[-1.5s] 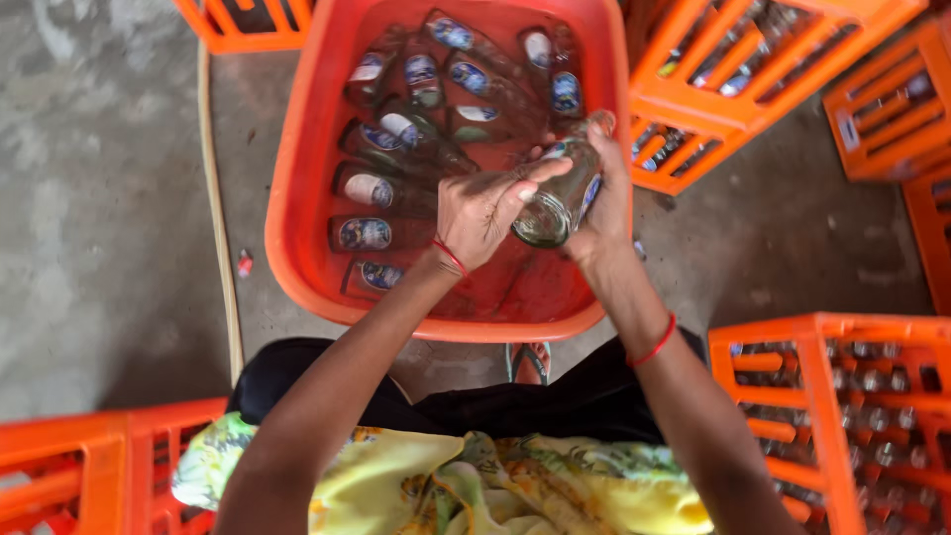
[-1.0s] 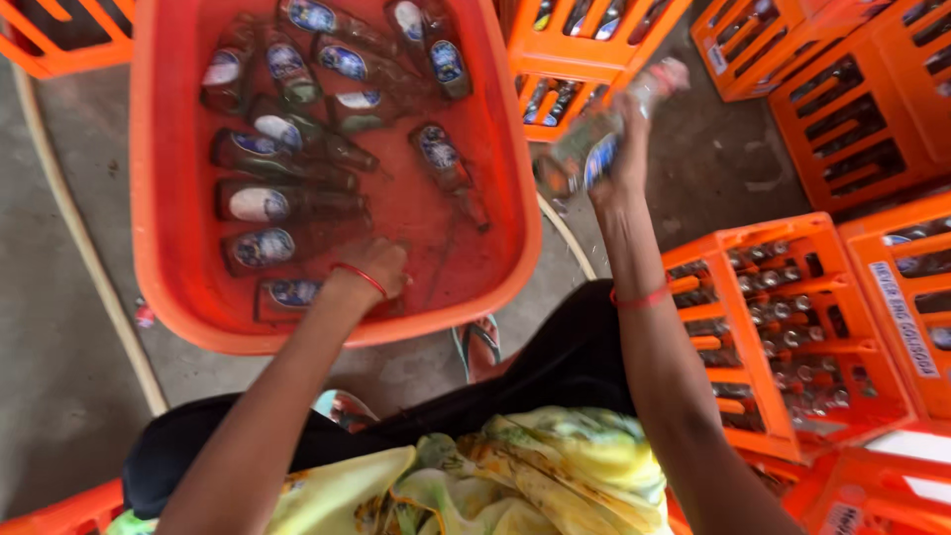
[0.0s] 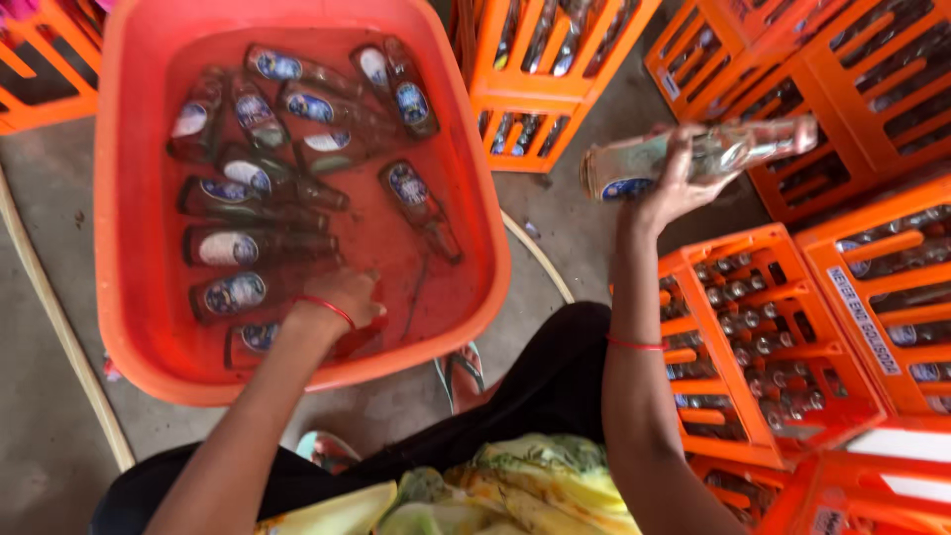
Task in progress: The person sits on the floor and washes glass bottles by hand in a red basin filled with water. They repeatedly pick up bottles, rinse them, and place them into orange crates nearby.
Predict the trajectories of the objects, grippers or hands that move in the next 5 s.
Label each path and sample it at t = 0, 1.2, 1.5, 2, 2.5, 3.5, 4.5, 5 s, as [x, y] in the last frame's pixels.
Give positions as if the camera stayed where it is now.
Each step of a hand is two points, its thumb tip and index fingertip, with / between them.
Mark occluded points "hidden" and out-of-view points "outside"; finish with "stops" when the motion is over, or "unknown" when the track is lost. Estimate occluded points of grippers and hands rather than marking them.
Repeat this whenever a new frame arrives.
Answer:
clear glass soda bottle with blue label: [695, 158] [600, 166] [600, 173] [604, 172] [615, 167] [609, 168] [622, 161] [574, 162]
left hand: [379, 305]/[370, 271] [389, 326]/[392, 286] [397, 314]/[403, 297] [400, 318]/[403, 303] [396, 317]/[403, 302] [407, 305]/[410, 300] [406, 307]/[412, 298] [407, 325]/[409, 292]
right hand: [681, 112]/[731, 103] [632, 145]/[605, 137] [631, 145]/[601, 135] [633, 154]/[607, 145] [654, 173]/[614, 143] [641, 131]/[610, 116] [669, 135]/[643, 130] [609, 129]/[584, 130]

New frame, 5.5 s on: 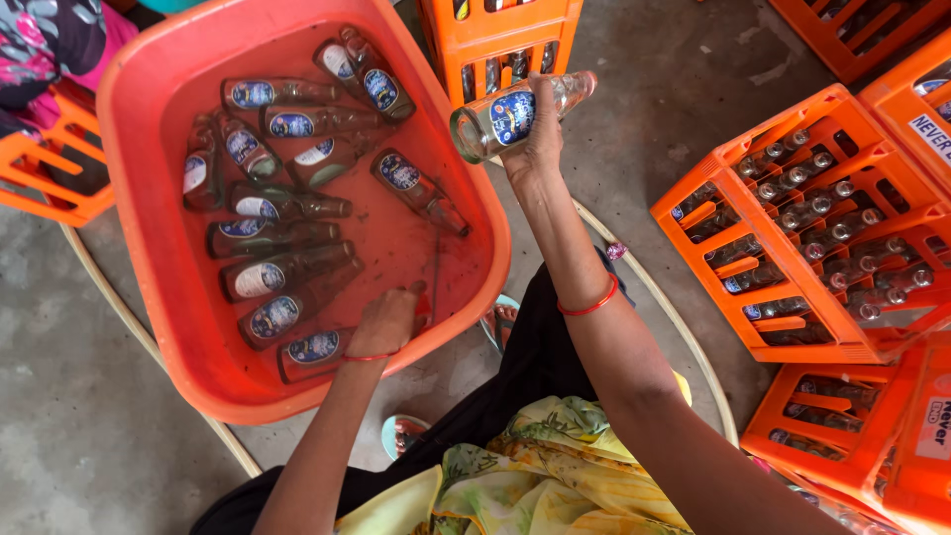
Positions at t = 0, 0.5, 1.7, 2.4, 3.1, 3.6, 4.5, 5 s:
clear glass soda bottle with blue label: [520, 114] [528, 112] [363, 134] [474, 87] [546, 58] [570, 57] [578, 51] [571, 45]
left hand: [422, 320]/[420, 288] [420, 326]/[422, 292] [274, 168]/[346, 178] [380, 331]/[366, 294] [351, 355]/[336, 325] [364, 356]/[355, 323] [387, 343]/[376, 310] [386, 339]/[375, 309]
right hand: [537, 76]/[529, 80] [555, 72]/[538, 72] [348, 148]/[340, 95] [481, 57]/[467, 60] [572, 31]/[548, 33] [605, 34]/[577, 36] [605, 31]/[580, 29] [613, 25]/[574, 28]

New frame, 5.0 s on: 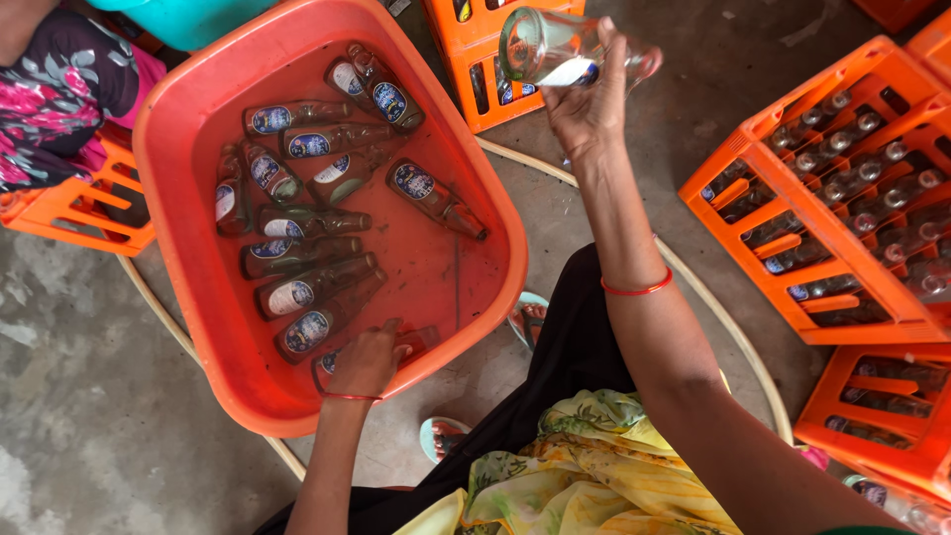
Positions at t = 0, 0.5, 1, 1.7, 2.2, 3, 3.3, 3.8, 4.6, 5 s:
clear glass soda bottle with blue label: [574, 52] [394, 216] [411, 240] [421, 244] [420, 239] [362, 167] [322, 175] [331, 191] [416, 229] [409, 235]
left hand: [408, 349]/[397, 321] [393, 297]/[379, 267] [427, 292]/[421, 285] [437, 303]/[439, 293] [441, 310]/[441, 293] [425, 306]/[412, 285] [372, 285]/[320, 234] [415, 264]/[392, 240] [453, 297]/[439, 272] [377, 301]/[361, 276]
right hand: [613, 30]/[576, 35] [377, 219]/[385, 192] [401, 240]/[405, 240] [401, 247]/[399, 220] [401, 248]/[402, 220] [351, 184]/[349, 138] [304, 185]/[295, 137] [326, 253]/[334, 171] [414, 255]/[422, 228] [400, 258]/[411, 220]

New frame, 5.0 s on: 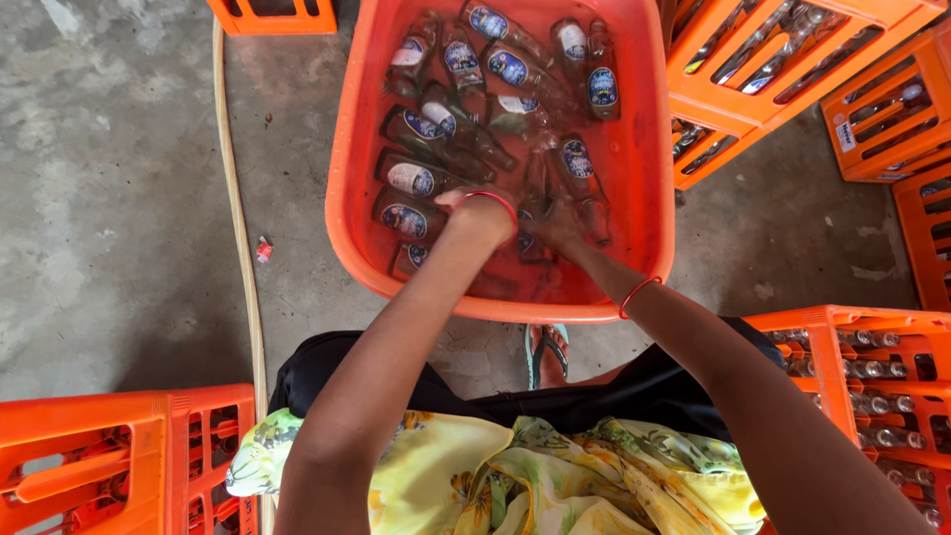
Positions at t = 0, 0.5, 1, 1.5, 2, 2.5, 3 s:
clear glass soda bottle with blue label: [536, 205] [567, 125] [556, 130] [564, 160] [566, 166] stops
left hand: [507, 242]/[500, 212] [457, 165]/[430, 136] [529, 95]/[521, 95] [502, 129]/[521, 142] [499, 140]/[518, 149] [501, 141]/[522, 152] [497, 149]/[523, 157]
right hand: [518, 218]/[543, 194] [542, 170]/[566, 113] [561, 184]/[586, 99] [600, 191]/[625, 143] [600, 195]/[632, 141] [604, 194]/[639, 136] [598, 195]/[637, 135]

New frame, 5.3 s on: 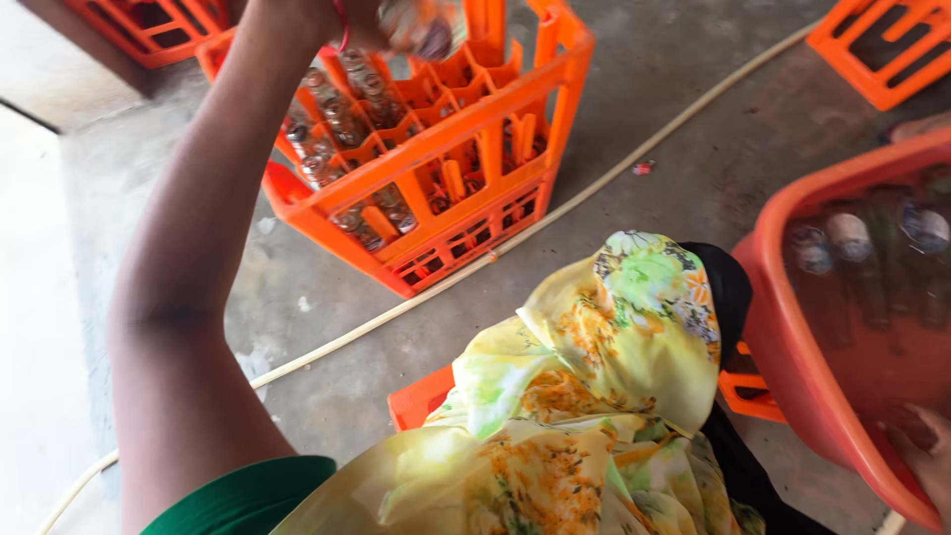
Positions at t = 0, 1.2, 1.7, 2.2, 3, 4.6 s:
clear glass soda bottle with blue label: [416, 25] [369, 134] hidden hidden hidden hidden
clear glass soda bottle with blue label: [822, 275] [822, 275] [822, 275] [822, 275] [858, 318] [860, 377]
left hand: [364, 52]/[369, 14] [361, 143]/[373, 127] [519, 66]/[489, 23] [608, 120]/[700, 11] [880, 336]/[904, 312] [805, 371]/[806, 351]
right hand: [871, 410]/[889, 394] [871, 443]/[897, 425] [858, 428]/[879, 409] [858, 428]/[892, 419] [822, 368]/[904, 350] [847, 389]/[880, 386]

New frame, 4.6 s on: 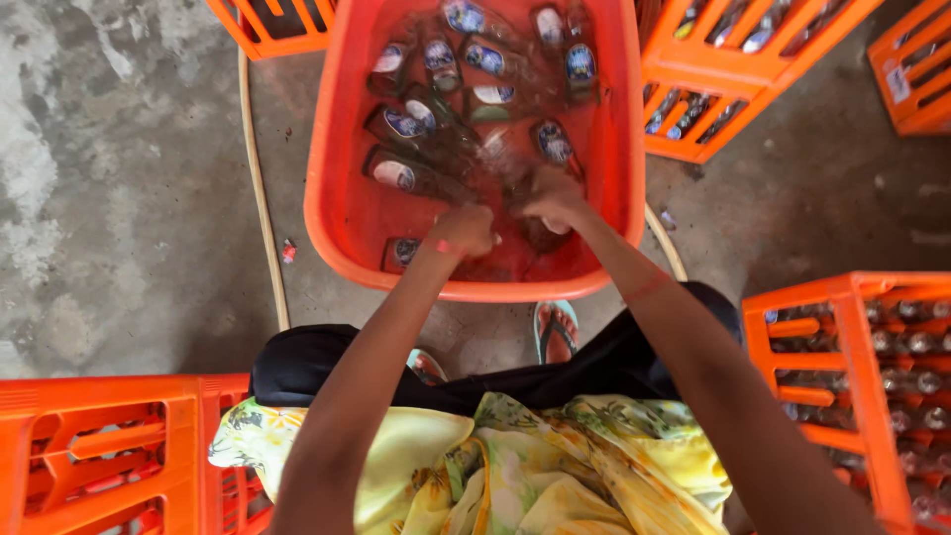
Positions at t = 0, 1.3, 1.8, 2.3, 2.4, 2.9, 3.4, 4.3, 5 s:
clear glass soda bottle with blue label: [523, 190] [518, 124] [499, 123] [479, 122] [482, 119] [522, 105] [520, 116] [491, 134] [493, 126]
left hand: [494, 239]/[482, 224] [481, 97]/[474, 120] [457, 109]/[443, 125] unknown

